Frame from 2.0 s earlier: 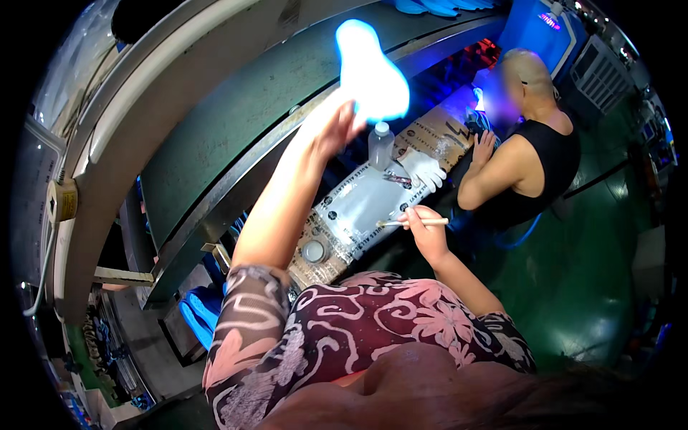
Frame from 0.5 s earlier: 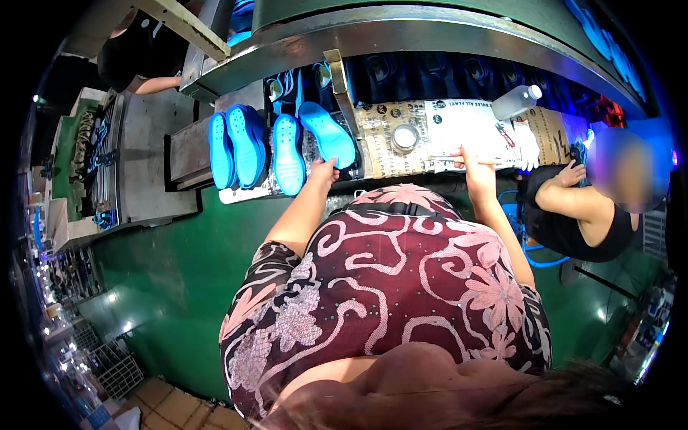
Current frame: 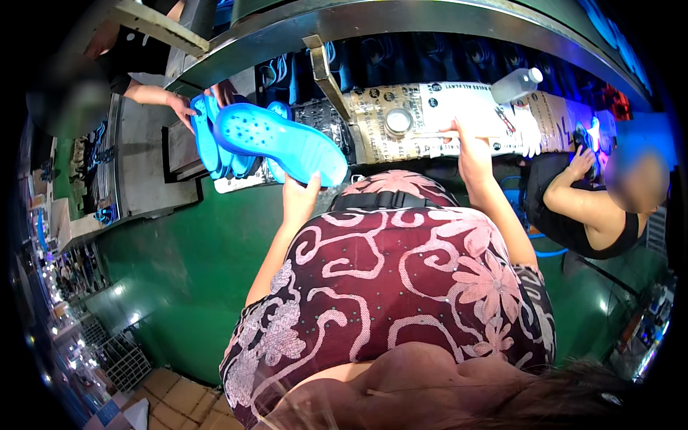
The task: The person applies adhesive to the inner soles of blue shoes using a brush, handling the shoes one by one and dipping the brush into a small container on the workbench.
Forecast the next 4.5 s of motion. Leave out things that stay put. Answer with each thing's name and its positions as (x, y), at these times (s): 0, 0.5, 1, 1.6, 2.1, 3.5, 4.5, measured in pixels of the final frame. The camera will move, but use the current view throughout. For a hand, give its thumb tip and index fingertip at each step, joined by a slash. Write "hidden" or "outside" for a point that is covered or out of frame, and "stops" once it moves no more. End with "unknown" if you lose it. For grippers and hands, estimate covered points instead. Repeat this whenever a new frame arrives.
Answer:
wooden-handled glue brush: (451, 134) (436, 150) (433, 150) (430, 154) (438, 149) (508, 159) (468, 130)
blue shoe sole: (282, 143) (327, 87) (335, 82) (337, 83) (338, 83) hidden hidden
blue shoe sole: (278, 114) hidden hidden hidden hidden hidden (307, 135)
left hand: (315, 175)/(302, 161) (356, 144)/(338, 122) (363, 142)/(344, 121) (367, 139)/(353, 121) (368, 139)/(362, 124) (482, 34)/(482, 34) (301, 167)/(304, 170)
right hand: (457, 120)/(446, 126) (415, 139)/(417, 146) (420, 139)/(425, 146) (418, 148)/(425, 153) (420, 140)/(427, 146) (514, 145)/(497, 149) (463, 113)/(451, 127)

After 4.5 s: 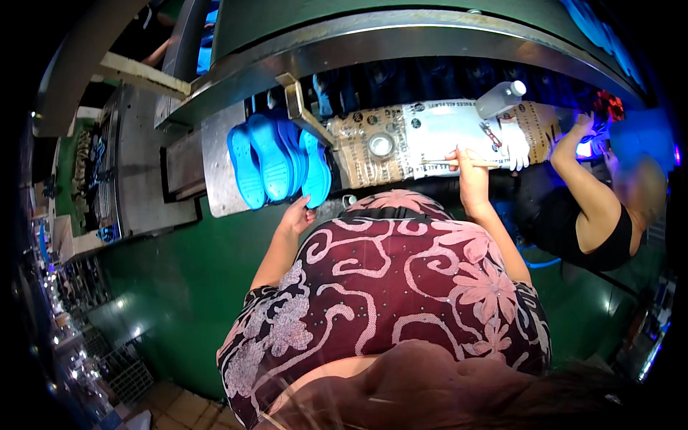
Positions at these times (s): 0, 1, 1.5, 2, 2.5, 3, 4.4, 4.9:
wooden-handled glue brush: (464, 162) (448, 158) (468, 169) (477, 177) (492, 177) (486, 165) (500, 251) (506, 229)
blue shoe sole: (314, 167) (289, 139) (362, 88) (371, 90) (364, 83) (358, 82) (564, 5) (567, 3)
left hand: (309, 197)/(312, 200) (337, 183)/(316, 167) (399, 161)/(389, 143) (408, 161)/(400, 147) (412, 150)/(403, 130) (406, 144)/(392, 120) (564, 13)/(557, 7) (564, 4)/(553, 0)
right hand: (460, 147)/(449, 160) (446, 141)/(433, 154) (455, 157)/(453, 163) (467, 166)/(465, 171) (480, 164)/(471, 167) (478, 150)/(467, 159) (510, 246)/(497, 245) (515, 224)/(503, 223)

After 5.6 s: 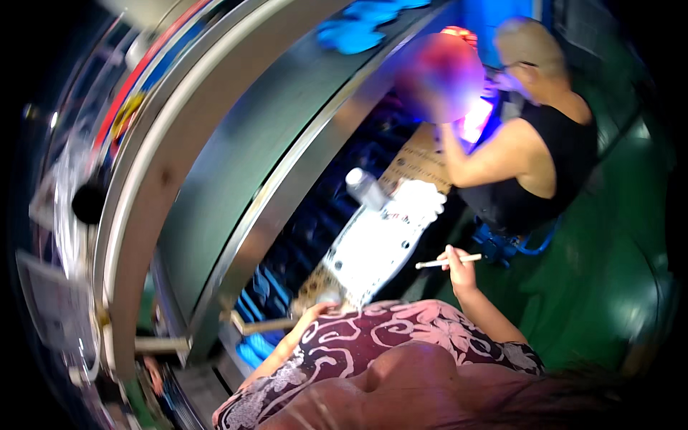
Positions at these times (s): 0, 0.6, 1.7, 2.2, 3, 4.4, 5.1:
wooden-handled glue brush: (448, 261) (337, 309) (322, 321) (298, 346) (298, 349) (311, 334) (360, 311)
blue shoe sole: hidden (259, 360) (251, 362) (231, 340) (232, 341) (229, 344) (229, 175)
left hand: (330, 309)/(336, 305) (282, 370)/(269, 366) (280, 373)/(269, 367) (272, 359)/(259, 352) (272, 357)/(260, 351) (269, 354)/(260, 349) (241, 175)/(255, 172)
right hand: (449, 247)/(441, 259) (327, 301)/(330, 306) (310, 318)/(314, 325) (286, 349)/(294, 348) (288, 353)/(295, 350) (298, 331)/(304, 335) (354, 300)/(353, 309)

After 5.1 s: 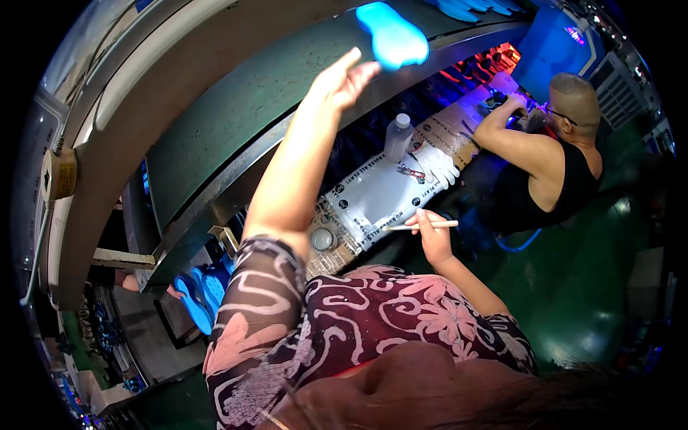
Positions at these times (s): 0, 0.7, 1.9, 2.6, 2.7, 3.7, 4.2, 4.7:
wooden-handled glue brush: (420, 226) (407, 221) (346, 224) (374, 214) (376, 215) (366, 237) stops
blue shoe sole: hidden (204, 304) (237, 330) (240, 237) (242, 234) (271, 226) (281, 226) (290, 220)
left hand: (357, 53)/(363, 60) (247, 326)/(242, 327) (267, 346)/(258, 336) (294, 268)/(279, 259) (296, 265)/(281, 256) (312, 259)/(296, 247) (312, 257)/(294, 242) (313, 255)/(295, 237)
right hand: (419, 212)/(409, 224) (395, 214)/(389, 226) (337, 226)/(341, 223) (377, 198)/(365, 209) (376, 202)/(365, 212) (353, 235)/(359, 237) (354, 240)/(361, 241) (356, 232)/(357, 239)

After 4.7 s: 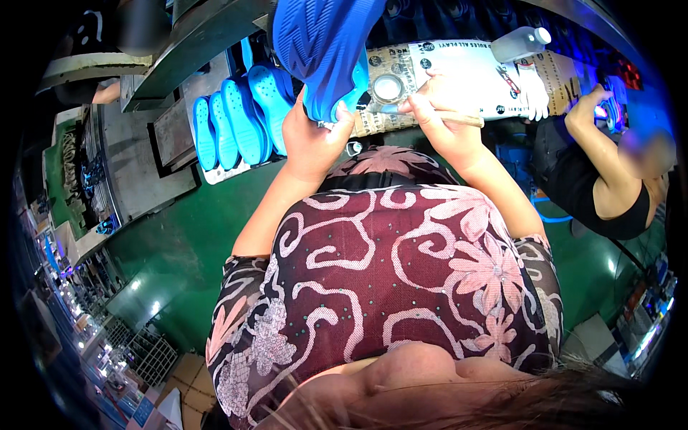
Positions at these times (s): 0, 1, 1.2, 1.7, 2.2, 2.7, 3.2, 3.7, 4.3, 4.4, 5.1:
wooden-handled glue brush: (428, 113) (483, 118) (487, 127) (477, 121) (431, 106) (437, 111) (442, 111) (404, 111) (399, 124) (393, 129) (406, 128)
blue shoe sole: (327, 52) (436, 15) outside hidden hidden hidden hidden hidden hidden hidden hidden
blue shoe sole: (271, 109) (271, 109) (271, 109) (271, 109) (271, 109) (254, 122) (239, 131) (198, 115) (226, 88) (230, 80) (217, 85)
left hand: (343, 107)/(327, 77) (386, 86)/(395, 52) outside (367, 43)/(378, 37) (264, 145)/(251, 135) (269, 140)/(256, 136) (261, 149)/(266, 146) (287, 133)/(275, 119) (312, 123)/(301, 109) (317, 124)/(303, 106) (315, 116)/(303, 100)
right hand: (411, 101)/(408, 110) (483, 103)/(474, 109) (492, 110)/(479, 117) (477, 107)/(463, 113) (437, 90)/(423, 101) (440, 96)/(429, 108) (439, 95)/(428, 105) (387, 97)/(381, 112) (376, 116)/(386, 122) (371, 119)/(382, 124) (379, 118)/(383, 126)

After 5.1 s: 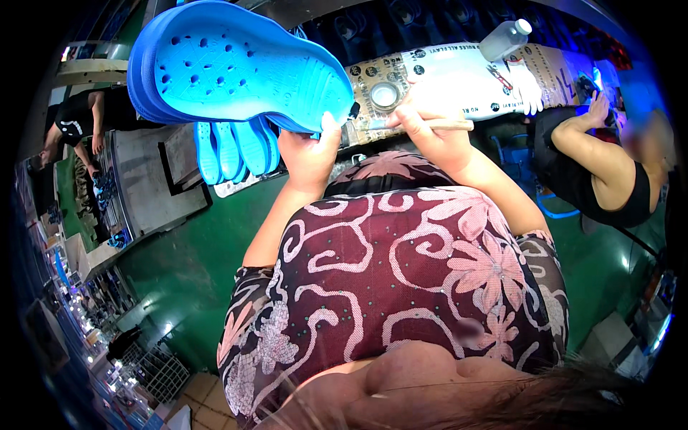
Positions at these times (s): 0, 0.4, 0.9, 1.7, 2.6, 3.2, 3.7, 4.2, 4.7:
wooden-handled glue brush: (419, 124) (431, 121) (489, 131) (476, 115) (423, 111) (397, 93) (386, 92) (397, 115) (395, 117)
blue shoe sole: (243, 71) (245, 69) (480, 31) hidden hidden hidden hidden hidden hidden
blue shoe sole: (252, 147) (252, 147) (252, 147) (252, 147) (224, 140) (219, 151) (143, 177) (128, 108) (143, 85)
left hand: (331, 116)/(320, 101) (330, 116)/(323, 104) (414, 80)/(427, 50) (297, 117)/(297, 111) (244, 158)/(247, 160) (254, 188)/(251, 176) (257, 161)/(245, 148) (311, 108)/(300, 92) (321, 105)/(311, 90)
right hand: (393, 114)/(397, 122) (412, 105)/(414, 116) (485, 115)/(474, 126) (474, 102)/(461, 112) (419, 94)/(413, 110) (391, 75)/(385, 91) (381, 71)/(374, 87) (380, 101)/(380, 110) (375, 103)/(384, 111)

